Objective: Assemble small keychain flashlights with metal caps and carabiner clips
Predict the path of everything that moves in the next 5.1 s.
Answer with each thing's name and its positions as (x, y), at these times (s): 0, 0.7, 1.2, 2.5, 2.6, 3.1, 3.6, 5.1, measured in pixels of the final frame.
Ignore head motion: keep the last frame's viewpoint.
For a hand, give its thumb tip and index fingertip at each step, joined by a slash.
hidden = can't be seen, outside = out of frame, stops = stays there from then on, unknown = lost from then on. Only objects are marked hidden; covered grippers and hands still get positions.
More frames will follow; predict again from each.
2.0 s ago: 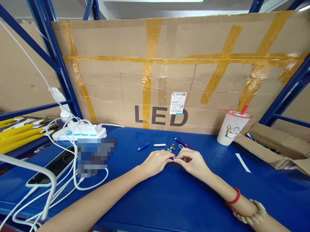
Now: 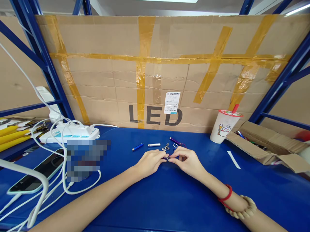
left hand: (165, 158)/(166, 159) (165, 156)/(167, 154) (163, 153)/(165, 150) (165, 158)/(168, 158) (165, 159)/(168, 158) (167, 160)/(167, 159) (167, 157)/(169, 154) (167, 160)/(168, 160)
right hand: (169, 158)/(170, 159) (168, 156)/(169, 156) (172, 154)/(170, 149) (171, 157)/(170, 158) (170, 158)/(169, 158) (168, 160)/(173, 163) (168, 156)/(172, 160) (169, 159)/(171, 159)

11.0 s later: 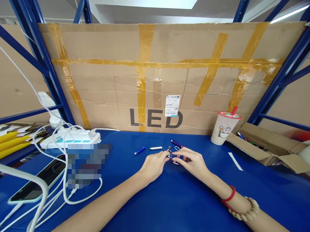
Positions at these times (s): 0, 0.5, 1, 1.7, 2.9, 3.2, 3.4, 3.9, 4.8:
purple flashlight body: (168, 156) (169, 159) (168, 160) (169, 162) (169, 161) (169, 163) (169, 162) (169, 159) (167, 157)
left hand: (167, 157)/(170, 155) (169, 159)/(171, 158) (169, 162)/(171, 161) (169, 162)/(169, 164) (170, 163)/(172, 162) (169, 164)/(170, 165) (169, 163)/(169, 164) (169, 161)/(172, 159) (168, 159)/(169, 157)
right hand: (174, 159)/(172, 155) (174, 160)/(173, 157) (175, 160)/(173, 161) (172, 161)/(174, 162) (173, 161)/(174, 161) (172, 162)/(174, 163) (172, 162)/(174, 163) (172, 159)/(174, 162) (171, 158)/(174, 160)

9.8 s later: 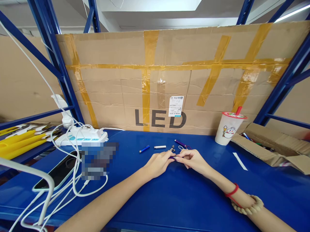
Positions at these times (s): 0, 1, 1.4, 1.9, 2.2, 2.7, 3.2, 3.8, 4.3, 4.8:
purple flashlight body: (172, 157) (171, 158) (172, 157) (173, 157) (172, 156) (173, 158) (170, 155) (165, 149) (167, 152) (172, 155)
metal cap with carabiner clip: (175, 158) (175, 159) (175, 158) (176, 158) (177, 158) (178, 158) (174, 156) (171, 163) (177, 160) (176, 156)
left hand: (174, 159)/(175, 158) (173, 160)/(172, 160) (174, 159)/(176, 156) (173, 157)/(176, 156) (172, 156)/(175, 155) (174, 160)/(175, 160) (170, 156)/(172, 156) (167, 150)/(167, 149) (170, 153)/(168, 154) (173, 157)/(175, 157)
right hand: (176, 159)/(177, 161) (175, 160)/(178, 162) (176, 158)/(178, 161) (175, 156)/(179, 160) (179, 156)/(175, 155) (180, 156)/(177, 158) (174, 157)/(175, 156) (171, 165)/(169, 162) (173, 161)/(171, 159) (176, 157)/(178, 158)

